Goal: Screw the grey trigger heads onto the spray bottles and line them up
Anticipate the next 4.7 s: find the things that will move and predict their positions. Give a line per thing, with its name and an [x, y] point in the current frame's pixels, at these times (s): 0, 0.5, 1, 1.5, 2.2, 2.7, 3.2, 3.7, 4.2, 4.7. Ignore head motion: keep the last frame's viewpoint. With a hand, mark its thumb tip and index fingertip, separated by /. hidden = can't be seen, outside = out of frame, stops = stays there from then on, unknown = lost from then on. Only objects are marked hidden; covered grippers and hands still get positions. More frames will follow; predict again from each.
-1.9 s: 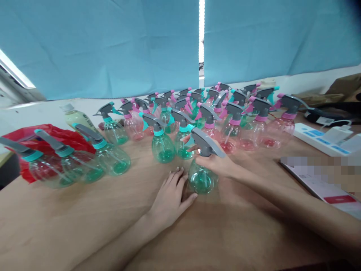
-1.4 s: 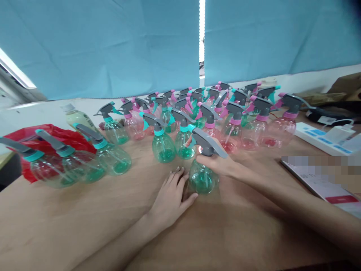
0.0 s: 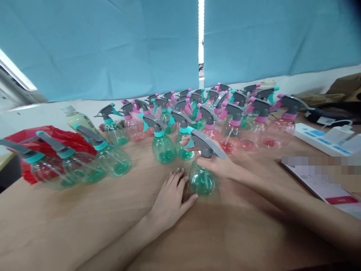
green spray bottle with grey trigger head: [203, 169] [204, 169] [203, 169] [203, 169] [204, 169] [203, 168] [203, 169] [159, 174] [136, 157] [135, 154]
right hand: [196, 159]/[181, 139] [196, 159]/[182, 137] [197, 160]/[181, 142] [197, 159]/[190, 151] [197, 158]/[185, 146] [187, 155]/[192, 136] [194, 169]/[203, 152] [150, 179]/[162, 160] [128, 159]/[141, 142] [126, 155]/[139, 141]

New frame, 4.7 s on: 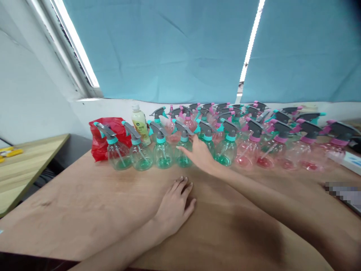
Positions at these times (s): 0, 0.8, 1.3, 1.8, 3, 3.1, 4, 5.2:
green spray bottle with grey trigger head: [207, 143] [205, 147] [214, 163] [249, 184] [262, 171] stops
left hand: [193, 199]/[193, 186] [207, 194]/[207, 183] [210, 191]/[201, 176] unknown
right hand: [179, 148]/[188, 138] [201, 144]/[210, 134] [210, 163]/[219, 153] [251, 185]/[251, 174] [253, 152]/[250, 150] [253, 151]/[251, 152] [257, 152]/[249, 150] [254, 156]/[247, 149]

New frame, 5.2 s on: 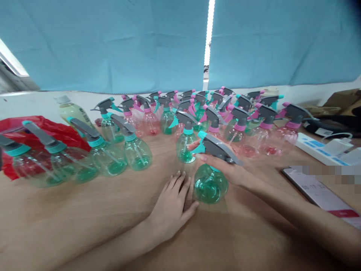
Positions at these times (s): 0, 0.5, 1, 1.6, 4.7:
right hand: [199, 158]/[194, 150] [197, 156]/[199, 155] [200, 153]/[211, 157] [200, 157]/[195, 149] [206, 164]/[193, 147]

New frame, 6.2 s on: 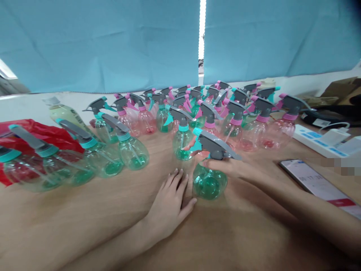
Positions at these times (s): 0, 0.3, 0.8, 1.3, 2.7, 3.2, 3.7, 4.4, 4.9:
green spray bottle with grey trigger head: [210, 172] [211, 171] [212, 173] hidden [211, 172] [211, 172] [210, 172] [211, 172] [202, 171]
left hand: [195, 199]/[189, 177] [195, 200]/[188, 177] [195, 200]/[188, 177] [195, 199]/[188, 177] [195, 199]/[188, 177] [195, 199]/[189, 177] [195, 199]/[188, 177] [196, 199]/[190, 177] [186, 197]/[181, 179]
right hand: [202, 160]/[191, 154] [204, 160]/[204, 157] [207, 165]/[199, 159] unknown

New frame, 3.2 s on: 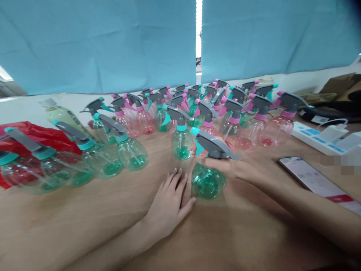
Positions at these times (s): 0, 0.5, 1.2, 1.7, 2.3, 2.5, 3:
green spray bottle with grey trigger head: [209, 171] [208, 171] [209, 171] [200, 170] [158, 154] [156, 149] [155, 143]
left hand: [195, 199]/[188, 176] [194, 199]/[187, 176] [195, 198]/[189, 176] [185, 197]/[180, 178] [153, 197]/[151, 182] stops
right hand: [202, 159]/[205, 155] [194, 159]/[190, 145] [202, 182]/[203, 148] [195, 184]/[200, 161] [151, 162]/[154, 139] [150, 155]/[154, 138] [154, 156]/[159, 136]

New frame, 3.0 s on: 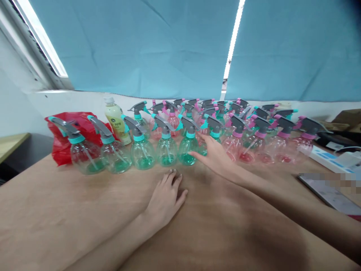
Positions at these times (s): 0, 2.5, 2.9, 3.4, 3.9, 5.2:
green spray bottle with grey trigger head: [214, 136] [262, 177] [252, 170] [250, 170] [259, 165] hidden
left hand: [185, 190]/[182, 178] [265, 207]/[246, 174] [224, 193]/[216, 174] stops
right hand: [191, 152]/[196, 136] [254, 158]/[245, 145] [243, 152]/[236, 143] [243, 153]/[241, 141] [247, 147]/[236, 141] unknown

